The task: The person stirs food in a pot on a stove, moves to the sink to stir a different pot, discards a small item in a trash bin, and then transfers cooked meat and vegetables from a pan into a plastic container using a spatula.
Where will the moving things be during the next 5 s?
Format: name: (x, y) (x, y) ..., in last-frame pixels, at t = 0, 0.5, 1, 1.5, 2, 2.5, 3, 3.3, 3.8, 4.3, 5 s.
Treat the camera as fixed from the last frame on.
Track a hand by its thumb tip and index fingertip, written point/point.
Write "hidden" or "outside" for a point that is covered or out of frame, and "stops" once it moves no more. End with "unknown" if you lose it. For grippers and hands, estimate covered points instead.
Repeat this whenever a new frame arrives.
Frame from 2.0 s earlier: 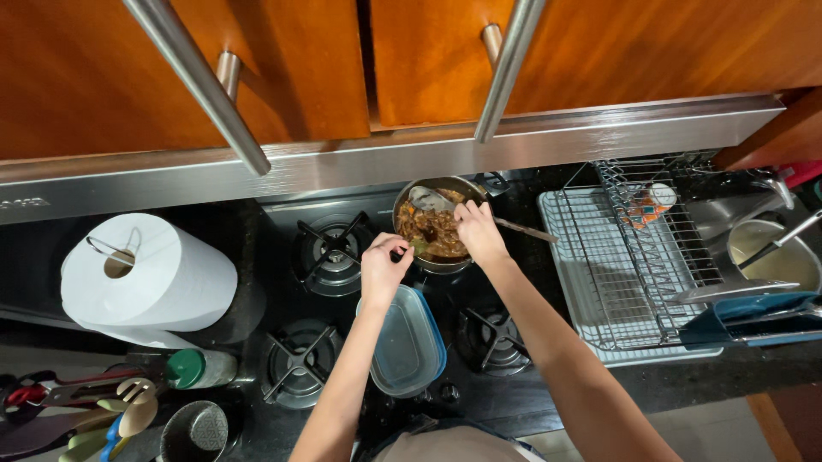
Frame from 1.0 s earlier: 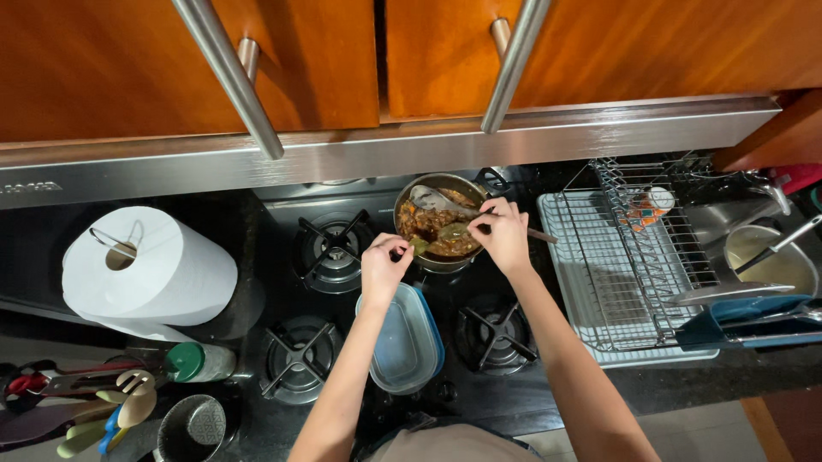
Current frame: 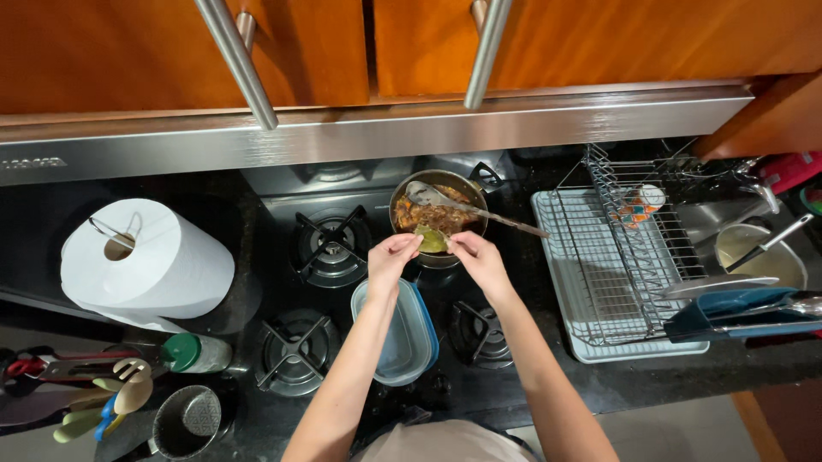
green bay leaves: (432, 240) (450, 253) (479, 244) (455, 295) (408, 383) outside outside outside outside outside outside
left hand: (423, 236)/(417, 235) (436, 255)/(428, 250) (421, 284)/(414, 274) (420, 332)/(417, 324) outside outside outside outside outside outside outside
right hand: (448, 244)/(447, 238) (463, 264)/(465, 251) (494, 254)/(496, 243) (471, 297)/(470, 286) (427, 386)/(419, 369) outside outside outside outside outside outside

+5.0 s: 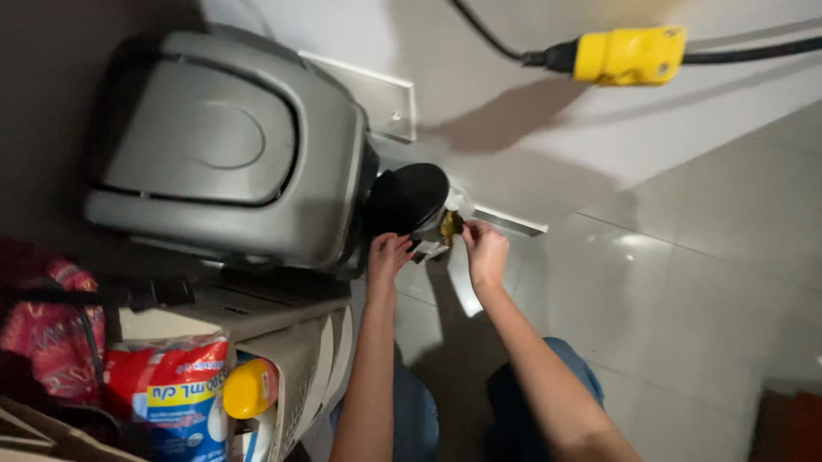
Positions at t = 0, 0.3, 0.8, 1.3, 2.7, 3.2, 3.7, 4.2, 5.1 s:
left hand: (395, 233)/(395, 234) (384, 229)/(385, 225) (392, 233)/(386, 223) (393, 232)/(384, 222) (406, 255)/(398, 238) (473, 365)/(464, 320) unknown
right hand: (464, 229)/(464, 225) (448, 223)/(447, 221) (419, 235)/(424, 230) (414, 233)/(416, 232) (460, 222)/(461, 213) (526, 308)/(518, 297) unknown

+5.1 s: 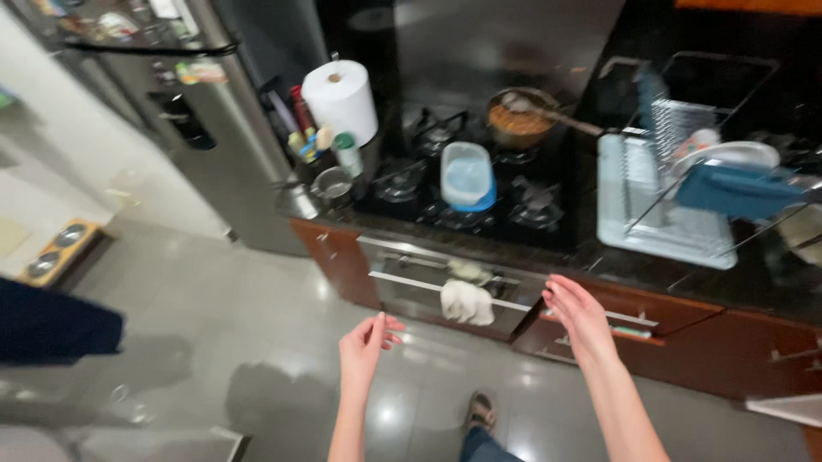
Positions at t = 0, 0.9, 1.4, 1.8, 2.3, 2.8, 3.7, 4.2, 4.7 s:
metal cooking pot: (521, 118) (521, 118) (521, 118) (521, 118) (521, 118) (520, 118) (519, 105) (500, 114) (471, 124)
long-handled spatula: (552, 115) (552, 115) (552, 115) (552, 115) (552, 115) (548, 117) (570, 106) (544, 97) (528, 96)
clear blue plastic container: (466, 175) (466, 175) (469, 173) (478, 172) (480, 158) stops
left hand: (380, 316)/(397, 327) (474, 184)/(461, 178) (447, 174)/(445, 160) (456, 176)/(451, 157) (463, 164)/(448, 146) (494, 111)/(475, 105) (502, 106)/(500, 110) (479, 130)/(474, 125) (454, 143)/(446, 135)
right hand: (555, 288)/(552, 278) (609, 219)/(608, 216) (540, 160)/(538, 160) (528, 142)/(523, 139) (532, 107)/(527, 105) (557, 113)/(558, 105) (576, 100)/(570, 91) (553, 87)/(540, 79) (533, 81)/(522, 78)

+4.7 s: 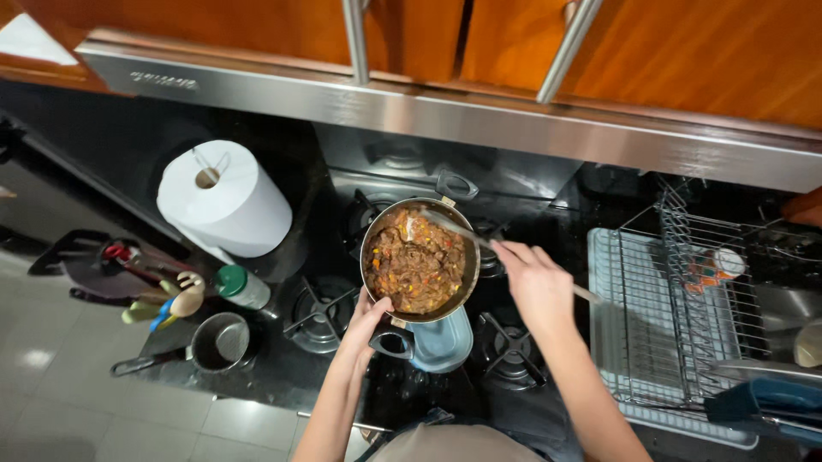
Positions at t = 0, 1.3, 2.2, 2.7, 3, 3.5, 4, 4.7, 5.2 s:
metal cooking pot: (419, 259) (391, 292) (389, 293) (389, 289) stops
long-handled spatula: (501, 253) (493, 295) (476, 286) (480, 296) (473, 286) (478, 284) (490, 294) (482, 286) (499, 301)
left hand: (393, 308)/(383, 279) (377, 334)/(339, 311) (384, 333)/(334, 306) (385, 335)/(336, 309) (385, 335)/(336, 308) (387, 338)/(339, 309) (382, 339)/(334, 310) (387, 336)/(337, 306) (389, 336)/(338, 308)
right hand: (510, 260)/(493, 250) (491, 308)/(482, 304) (471, 298)/(460, 297) (475, 306)/(465, 306) (466, 296)/(459, 296) (471, 291)/(463, 290) (486, 304)/(479, 304) (472, 292)/(464, 294) (495, 309)/(486, 309)

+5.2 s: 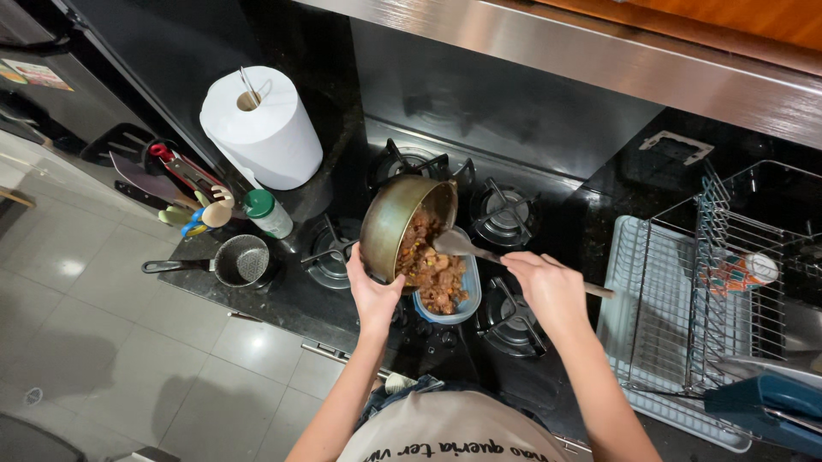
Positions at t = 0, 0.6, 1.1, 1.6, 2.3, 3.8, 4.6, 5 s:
long-handled spatula: (515, 263) (497, 281) (512, 280) (519, 287) (513, 266) (517, 289) (499, 281) (517, 264)
right hand: (511, 265)/(501, 266) (492, 284)/(483, 286) (511, 287)/(500, 286) (518, 289)/(505, 292) (506, 265)/(495, 266) (513, 289)/(504, 293) (492, 282)/(482, 286) (512, 267)/(500, 268)

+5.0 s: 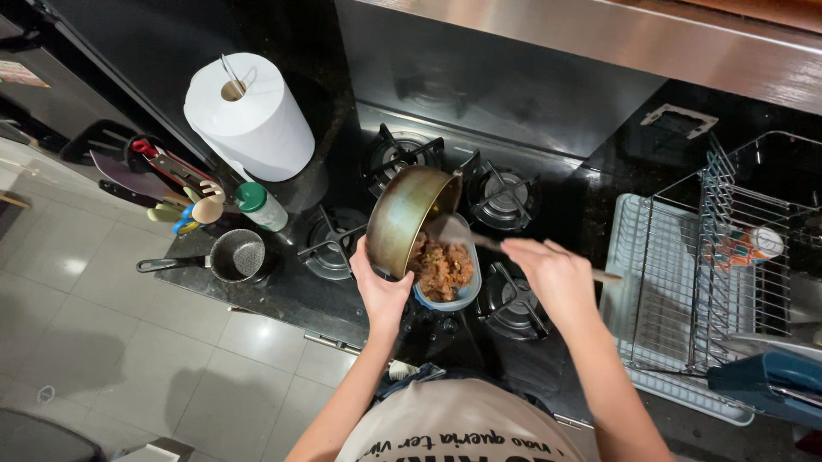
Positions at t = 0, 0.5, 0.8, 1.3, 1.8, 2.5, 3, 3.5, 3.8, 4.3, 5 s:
metal cooking pot: (411, 221) (416, 222) (419, 222) (408, 212) (400, 209) (389, 226) (396, 225) (390, 223) (390, 222) (395, 227) (420, 228)
long-handled spatula: (518, 252) (508, 261) (511, 242) (519, 278) (523, 305) (519, 264) (518, 266) (524, 262) (519, 260) (528, 251) (506, 264)
left hand: (408, 274)/(363, 235) (411, 276)/(366, 233) (414, 278)/(369, 231) (404, 269)/(359, 221) (398, 268)/(350, 227) (398, 280)/(339, 258) (405, 278)/(345, 251) (401, 278)/(341, 254) (403, 277)/(343, 254) (405, 277)/(346, 254) (425, 282)/(373, 252)
right hand: (512, 255)/(501, 256) (501, 263)/(492, 264) (499, 245)/(490, 245) (511, 280)/(503, 280) (517, 308)/(511, 304) (513, 265)/(505, 265) (509, 269)/(501, 267) (517, 265)/(507, 263) (511, 264)/(504, 262) (523, 255)/(515, 255) (500, 266)/(490, 268)

